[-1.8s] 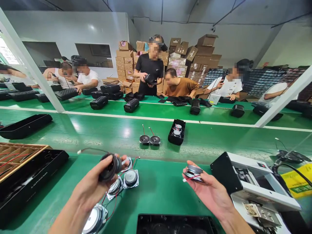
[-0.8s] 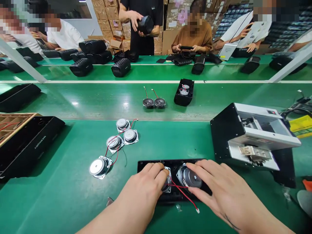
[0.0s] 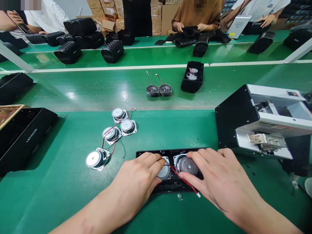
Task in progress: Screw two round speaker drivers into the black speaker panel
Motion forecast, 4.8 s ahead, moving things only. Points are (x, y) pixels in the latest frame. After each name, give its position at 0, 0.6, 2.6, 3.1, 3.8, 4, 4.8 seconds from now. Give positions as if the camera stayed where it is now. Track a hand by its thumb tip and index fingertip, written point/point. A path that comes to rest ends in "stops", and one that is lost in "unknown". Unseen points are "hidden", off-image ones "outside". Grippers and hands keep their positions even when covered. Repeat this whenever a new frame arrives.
round speaker driver: (163, 169) (163, 169) hidden hidden (181, 173) stops
round speaker driver: (187, 166) (189, 168) (189, 167) (189, 167) (203, 174) stops
left hand: (158, 176)/(167, 165) (159, 177)/(166, 164) (187, 175)/(189, 158) (188, 173)/(188, 158) (175, 181)/(194, 167) (184, 191)/(206, 175) (193, 193)/(206, 174)
right hand: (185, 170)/(192, 163) (190, 175)/(189, 160) unknown

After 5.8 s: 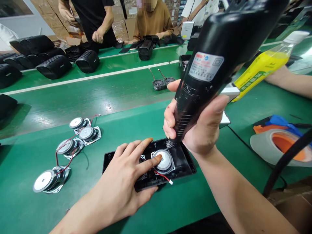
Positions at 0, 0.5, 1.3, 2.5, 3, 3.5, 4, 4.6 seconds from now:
black electric screwdriver: (205, 75) (224, 71) (221, 74) hidden hidden (248, 88) (214, 80) (207, 79)
left hand: (151, 181)/(162, 160) (150, 181)/(162, 159) (151, 182)/(162, 159) (168, 161)/(168, 146) (179, 157)/(179, 159) (177, 182)/(167, 149) (159, 186)/(163, 160) (159, 183)/(162, 161)
right hand: (229, 88)/(167, 89) (249, 75)/(184, 79) (259, 75)/(182, 82) unknown

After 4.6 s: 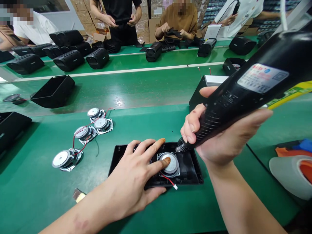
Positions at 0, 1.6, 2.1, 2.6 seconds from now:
black electric screwdriver: (246, 91) outside (255, 109) (181, 121)
left hand: (164, 185)/(169, 164) (147, 186)/(171, 169) (148, 194)/(170, 169) (150, 197)/(170, 167)

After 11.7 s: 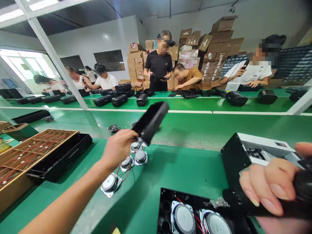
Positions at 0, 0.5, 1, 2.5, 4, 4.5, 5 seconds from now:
black electric screwdriver: hidden (254, 172) (236, 167) (225, 168) outside hidden hidden
black open speaker shell: (151, 122) (118, 143) (89, 162) stops

